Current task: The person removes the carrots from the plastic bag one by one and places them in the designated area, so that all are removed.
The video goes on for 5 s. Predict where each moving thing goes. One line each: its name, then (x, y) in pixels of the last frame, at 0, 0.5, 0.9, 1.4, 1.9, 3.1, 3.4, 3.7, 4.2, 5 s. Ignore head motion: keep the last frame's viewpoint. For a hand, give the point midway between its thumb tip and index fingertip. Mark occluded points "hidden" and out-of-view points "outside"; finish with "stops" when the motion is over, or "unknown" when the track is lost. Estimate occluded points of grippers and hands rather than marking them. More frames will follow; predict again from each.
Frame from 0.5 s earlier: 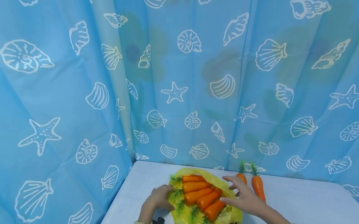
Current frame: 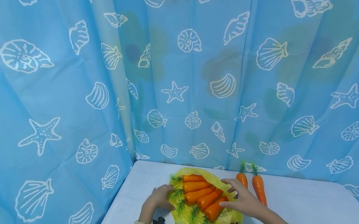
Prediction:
right hand: (220, 186) (219, 187) (215, 189) (214, 192) (213, 194) (212, 195) (213, 196) (213, 199) (213, 204) (212, 206)

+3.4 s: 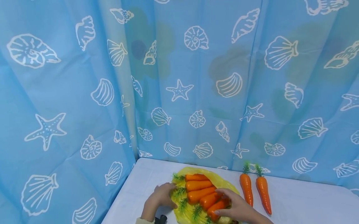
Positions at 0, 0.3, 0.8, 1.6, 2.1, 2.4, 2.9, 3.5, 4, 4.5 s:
orange carrot with green top: (218, 210) (218, 209) (218, 210) (216, 211) (216, 211) (215, 212) (215, 215) (214, 217) (214, 218) (212, 219)
right hand: (215, 196) (216, 200) (216, 205) (215, 206) (214, 207) (214, 207) (213, 210) (212, 213) (208, 215) (205, 217)

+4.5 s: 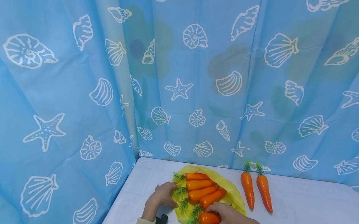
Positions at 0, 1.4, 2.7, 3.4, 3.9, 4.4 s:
orange carrot with green top: (213, 218) (211, 203) (217, 194) (228, 189) (238, 186) (246, 184)
right hand: (206, 216) (203, 197) (211, 185) (221, 181) (230, 178) (238, 175)

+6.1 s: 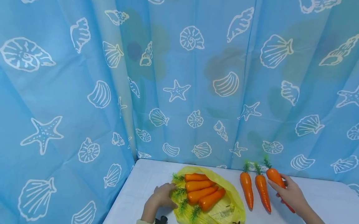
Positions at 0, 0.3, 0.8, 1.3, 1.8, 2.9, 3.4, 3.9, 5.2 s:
orange carrot with green top: (279, 185) (280, 185) (281, 187) (286, 190) (286, 192) (282, 195) stops
right hand: (272, 175) (275, 176) (276, 180) (276, 184) (276, 185) (278, 184) (285, 178) (277, 172) (250, 173)

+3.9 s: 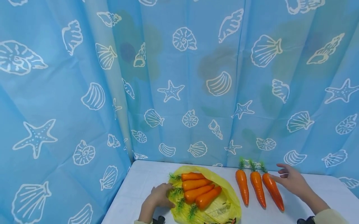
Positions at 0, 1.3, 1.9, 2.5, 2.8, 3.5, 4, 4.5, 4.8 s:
right hand: (271, 168) (244, 170) (233, 171) (228, 172) (226, 172) (218, 174) (212, 177) (206, 182) (205, 184)

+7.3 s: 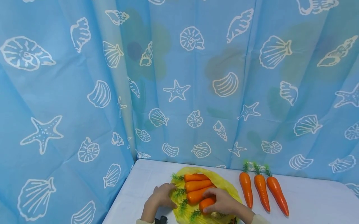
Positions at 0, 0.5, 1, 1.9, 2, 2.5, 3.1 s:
orange carrot with green top: (209, 203) (209, 205) (209, 207) (212, 210) (212, 210) stops
right hand: (204, 199) (204, 200) (203, 202) (208, 206) (207, 206) (205, 206) (203, 205)

